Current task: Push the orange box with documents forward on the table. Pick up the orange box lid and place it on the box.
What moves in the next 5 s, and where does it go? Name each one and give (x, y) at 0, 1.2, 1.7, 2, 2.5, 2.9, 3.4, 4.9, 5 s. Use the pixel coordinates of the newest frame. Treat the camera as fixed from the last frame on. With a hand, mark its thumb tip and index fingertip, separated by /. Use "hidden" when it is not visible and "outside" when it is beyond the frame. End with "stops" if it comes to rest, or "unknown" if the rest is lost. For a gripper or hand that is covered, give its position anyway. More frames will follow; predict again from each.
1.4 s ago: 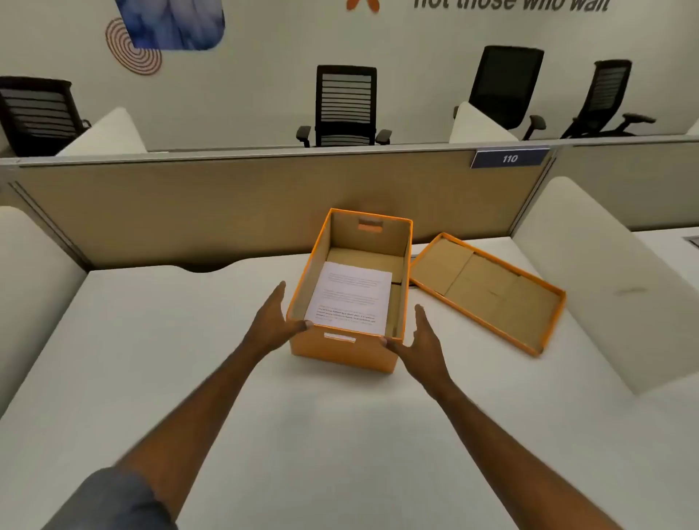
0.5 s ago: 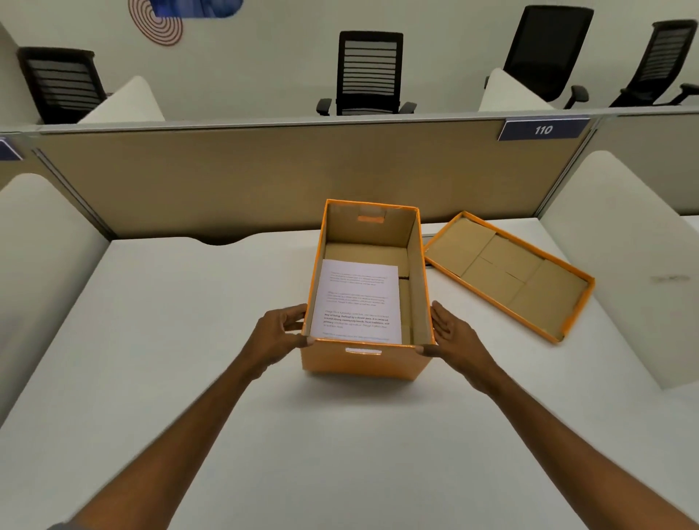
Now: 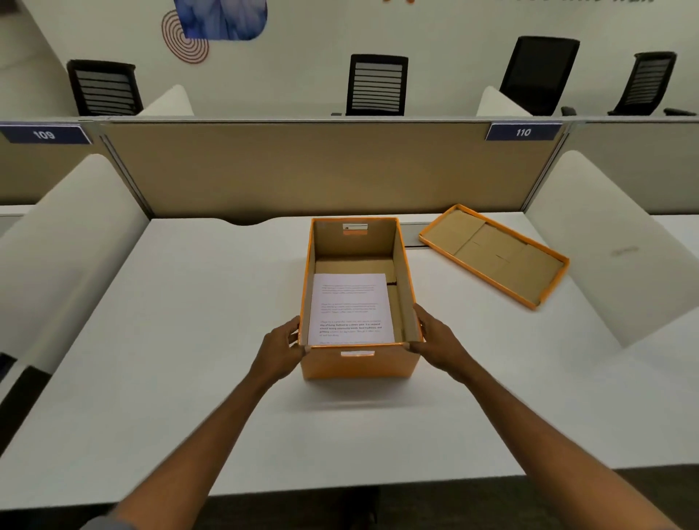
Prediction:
orange cardboard box: (357, 298) (336, 300) stops
orange box lid: (495, 255) (495, 255) (495, 255) (492, 264) (482, 266) (489, 269) (511, 245) (395, 224) (392, 230)
left hand: (309, 350)/(312, 321) (539, 303)/(531, 277) (550, 318)/(540, 295) (532, 333)/(518, 310) (507, 309)/(479, 291) (499, 314)/(482, 288) (492, 309)/(471, 274) (404, 257)/(336, 233) (375, 262)/(321, 252)
right hand: (395, 343)/(401, 304) (554, 308)/(568, 284) (561, 300)/(565, 281) (549, 304)/(561, 271) (545, 305)/(547, 291) (552, 307)/(557, 289) (595, 296)/(592, 283) (444, 262)/(445, 252) (440, 266)/(445, 251)

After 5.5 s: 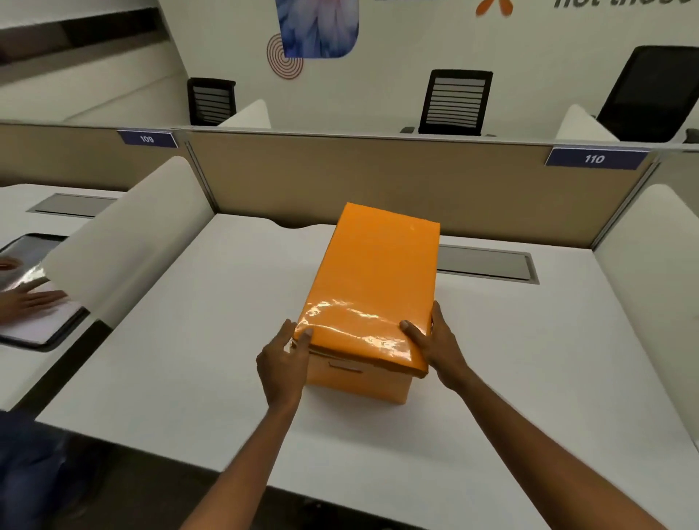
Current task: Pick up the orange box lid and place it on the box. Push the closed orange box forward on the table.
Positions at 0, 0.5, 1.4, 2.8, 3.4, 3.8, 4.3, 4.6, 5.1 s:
orange cardboard box: (358, 374) (358, 374) (358, 374) (321, 278) (295, 301) (208, 278) (123, 215) (123, 199) (122, 185)
orange box lid: (374, 287) (362, 293) (368, 301) (356, 289) (343, 292) (285, 261) (208, 224) (200, 216) (196, 211)
left hand: (310, 329)/(293, 322) (302, 331)/(298, 334) (344, 273)/(330, 236) (301, 334)/(299, 312) (283, 354)/(282, 326) (210, 319)/(203, 291) (140, 265)/(146, 247) (135, 253)/(149, 242) (162, 239)/(165, 226)
right hand: (402, 320)/(423, 298) (387, 320)/(412, 299) (366, 282)/(399, 243) (386, 349)/(392, 347) (372, 355)/(384, 349) (303, 323)/(319, 318) (217, 271)/(222, 266) (202, 257)/(210, 254) (186, 247)/(205, 227)

